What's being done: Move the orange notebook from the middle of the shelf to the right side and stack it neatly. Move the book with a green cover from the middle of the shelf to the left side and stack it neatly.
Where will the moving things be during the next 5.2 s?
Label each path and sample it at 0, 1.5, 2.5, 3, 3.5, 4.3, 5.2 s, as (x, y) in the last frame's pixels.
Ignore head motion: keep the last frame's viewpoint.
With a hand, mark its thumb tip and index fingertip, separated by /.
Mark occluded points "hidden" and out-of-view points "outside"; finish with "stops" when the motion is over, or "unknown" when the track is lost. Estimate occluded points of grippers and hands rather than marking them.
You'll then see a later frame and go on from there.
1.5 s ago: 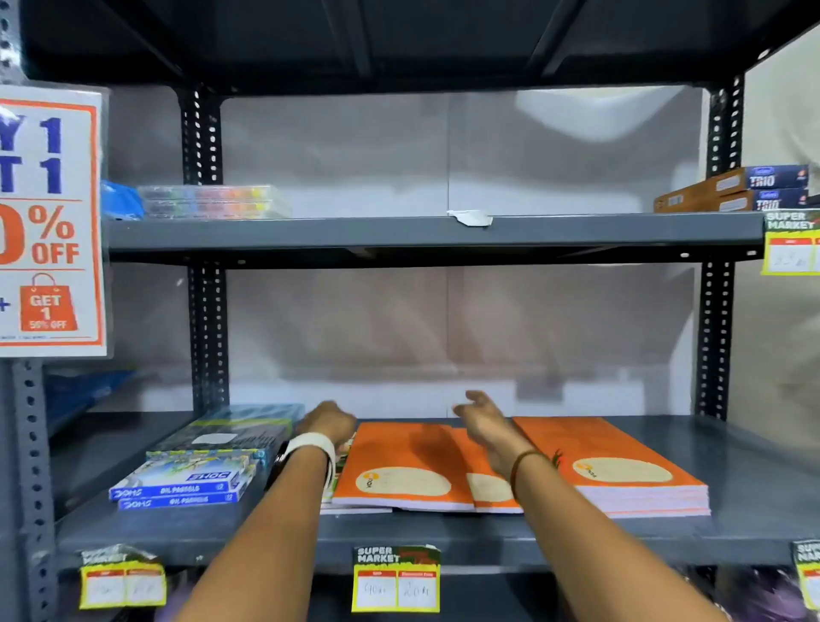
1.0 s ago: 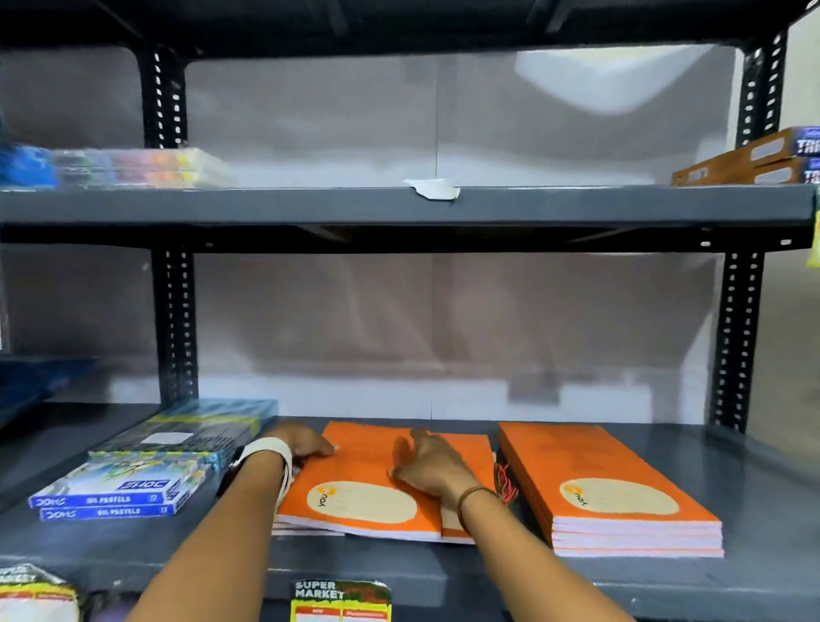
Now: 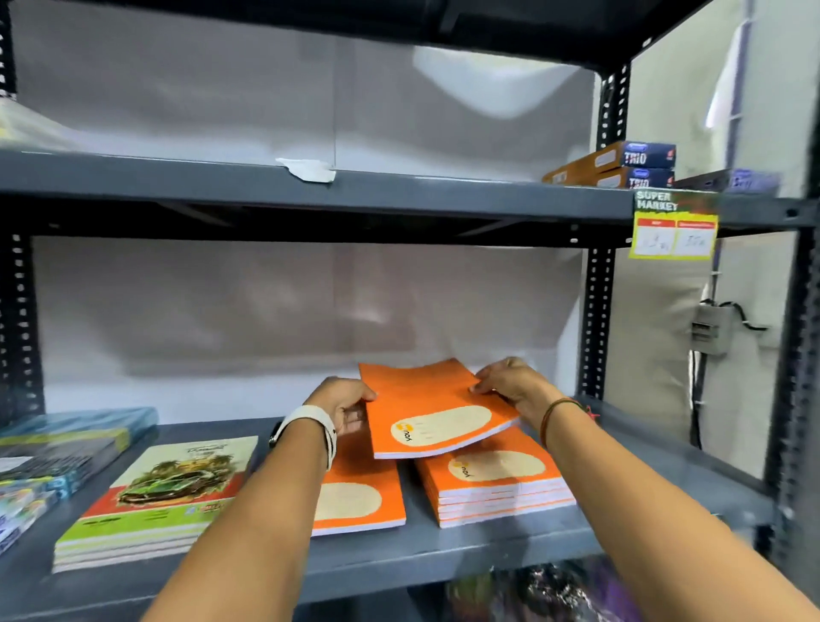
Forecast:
orange notebook: (433, 407) (460, 446) (460, 446) (460, 446) (460, 446) hidden hidden
orange notebook: (356, 478) (356, 478) (322, 474) (357, 415) (480, 424) (484, 435) (484, 433)
left hand: (376, 404)/(376, 399) (298, 423)/(294, 421) (275, 442)/(268, 436) (308, 395)/(300, 398) (424, 412)/(407, 416) (426, 418)/(411, 431) (295, 441)/(289, 437)
right hand: (474, 397)/(480, 382) (385, 409)/(391, 400) (352, 450)/(365, 391) (411, 384)/(429, 326) (503, 394)/(526, 347) (508, 420)/(523, 392) (336, 455)/(366, 441)

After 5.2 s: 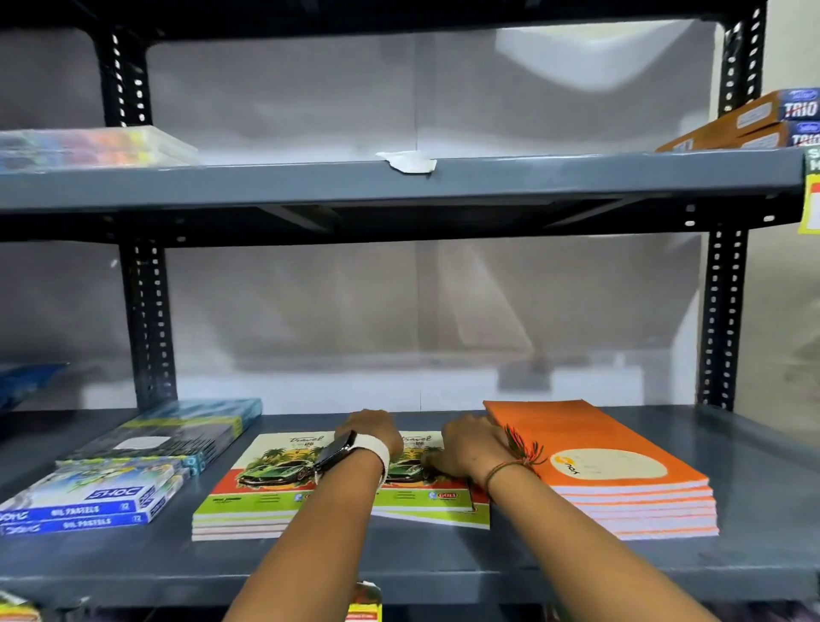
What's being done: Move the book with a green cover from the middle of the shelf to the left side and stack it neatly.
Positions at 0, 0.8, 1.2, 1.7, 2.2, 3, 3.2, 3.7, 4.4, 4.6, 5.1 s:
green notebook with car cover: (415, 468) (404, 451) (303, 441) (283, 458) (278, 464) (274, 466) (274, 466) (274, 466) hidden hidden hidden
green notebook with car cover: (455, 514) (455, 514) (455, 514) (455, 514) (455, 514) (431, 482) (435, 482) (380, 436) (254, 455) (249, 458) (248, 461)
left hand: (383, 439)/(376, 434) (349, 404)/(346, 415) (267, 417)/(251, 420) (240, 439)/(232, 439) (231, 429)/(227, 427) (405, 436)/(397, 429) (403, 429)/(398, 423) (360, 388)/(342, 395) (250, 427)/(231, 423) (253, 436)/(231, 436) (258, 441)/(226, 441)
right hand: (424, 455)/(452, 442) (410, 437)/(429, 440) (350, 432)/(366, 416) (331, 451)/(348, 437) (323, 451)/(345, 442) (436, 457)/(455, 438) (432, 459)/(454, 433) (403, 429)/(428, 426) (315, 450)/(340, 428) (312, 453)/(338, 430) (312, 457)/(341, 430)

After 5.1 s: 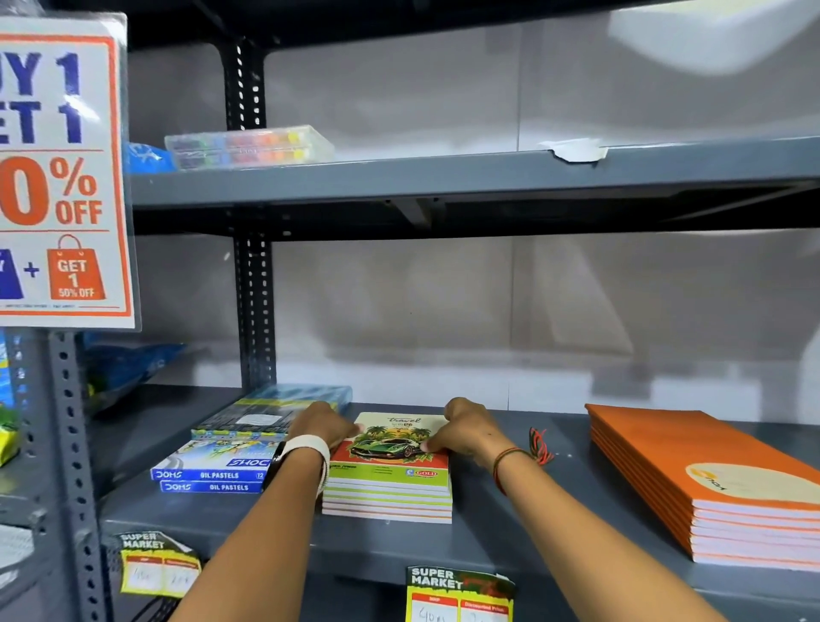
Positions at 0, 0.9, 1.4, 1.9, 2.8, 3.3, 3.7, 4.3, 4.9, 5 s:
stack of green notebooks: (388, 490) (389, 475) (390, 475) (387, 477) (390, 479) (393, 474) stops
left hand: (364, 427)/(332, 425) (344, 390)/(353, 413) (350, 390)/(363, 413) (342, 402)/(370, 427) (367, 537)/(369, 480) (356, 518)/(357, 482) (361, 500)/(365, 477) (362, 498)/(365, 482) (364, 507)/(364, 487) (364, 506)/(364, 487)
right hand: (420, 447)/(443, 423) (442, 387)/(411, 432) (443, 386)/(417, 430) (453, 399)/(406, 445) (418, 530)/(429, 494) (422, 524)/(430, 493) (416, 504)/(428, 486) stops

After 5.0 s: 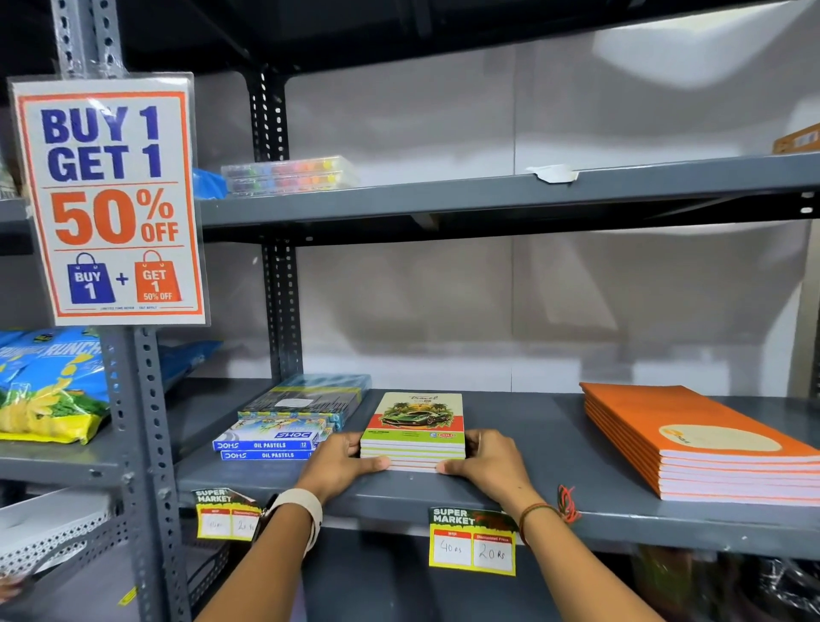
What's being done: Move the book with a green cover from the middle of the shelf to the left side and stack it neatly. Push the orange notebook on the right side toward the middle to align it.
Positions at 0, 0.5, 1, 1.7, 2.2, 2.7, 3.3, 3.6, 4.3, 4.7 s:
orange notebook: (679, 421) (679, 421) (679, 421) (679, 421) (667, 433) (668, 435) (688, 426) (690, 423) (720, 420) (716, 423)
stack of orange notebooks: (682, 448) (682, 448) (682, 448) (682, 448) (674, 465) (675, 467) (695, 457) (699, 454) (729, 451) (718, 453)
left hand: (391, 467)/(391, 452) (396, 462)/(389, 448) (465, 317)/(457, 324) (600, 379)/(619, 404) (591, 374)/(615, 398) (588, 375)/(597, 399) (614, 391)/(659, 423) (616, 390)/(664, 420) (684, 408)/(669, 424) (708, 503)/(680, 475)
right hand: (435, 468)/(446, 452) (434, 464)/(447, 449) (526, 343)/(554, 346) (763, 378)/(741, 405) (701, 366)/(677, 390) (709, 365)/(674, 400) (764, 382)/(712, 417) (757, 381)/(706, 417) (803, 418)/(744, 434) (806, 519)/(792, 490)

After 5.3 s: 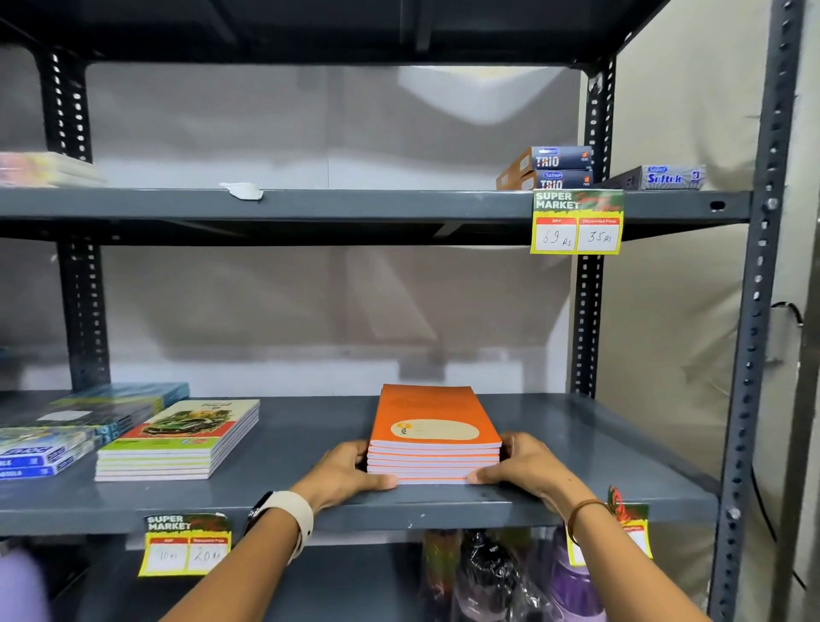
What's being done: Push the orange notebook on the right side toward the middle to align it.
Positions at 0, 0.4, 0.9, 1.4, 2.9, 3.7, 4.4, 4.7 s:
green notebook with car cover: (183, 422) (183, 422) (183, 422) (183, 422) (262, 424) (270, 425) stops
stack of green notebooks: (179, 444) (179, 444) (179, 444) (179, 444) (261, 447) stops
left hand: (402, 485)/(397, 459) (412, 476)/(402, 449) (347, 333)/(342, 344) (196, 341)/(199, 354) (225, 383)/(257, 409) (266, 323)/(266, 334) (402, 407)/(399, 407) (403, 410)/(398, 407)
right hand: (465, 481)/(475, 457) (456, 457)/(470, 442) (429, 324)/(450, 336) (276, 338)/(299, 354) (296, 379)/(313, 406) (360, 315)/(383, 328) (477, 377)/(463, 412) (473, 376)/(452, 408)

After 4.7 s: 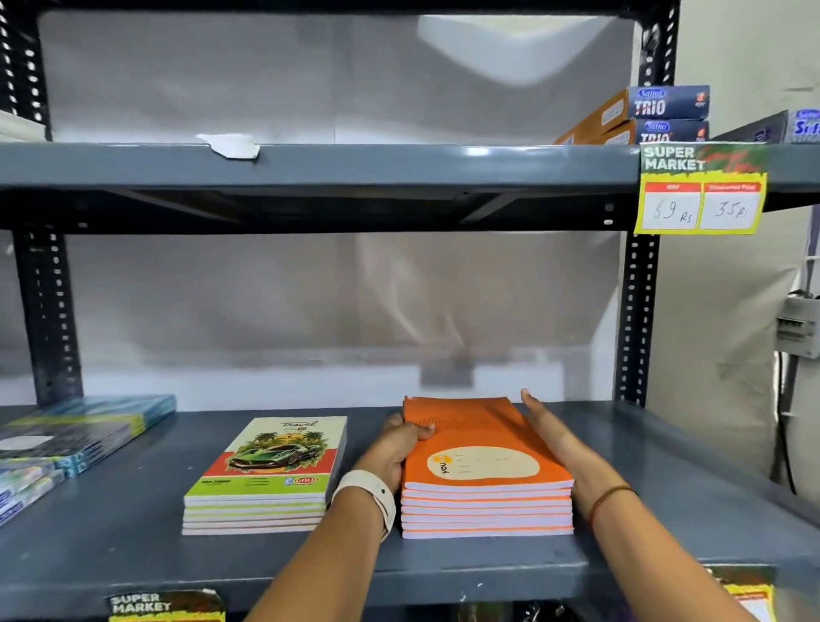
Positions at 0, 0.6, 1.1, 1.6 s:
orange notebook: (479, 442) (450, 442) (435, 441) (435, 441)
stack of orange notebooks: (483, 473) (452, 473) (438, 471) (437, 471)
left hand: (435, 432)/(426, 425) (408, 427)/(409, 433) (390, 426)/(394, 436) (392, 426)/(396, 437)
right hand: (517, 388)/(491, 426) (496, 395)/(480, 430) (482, 392)/(462, 431) (482, 392)/(463, 429)

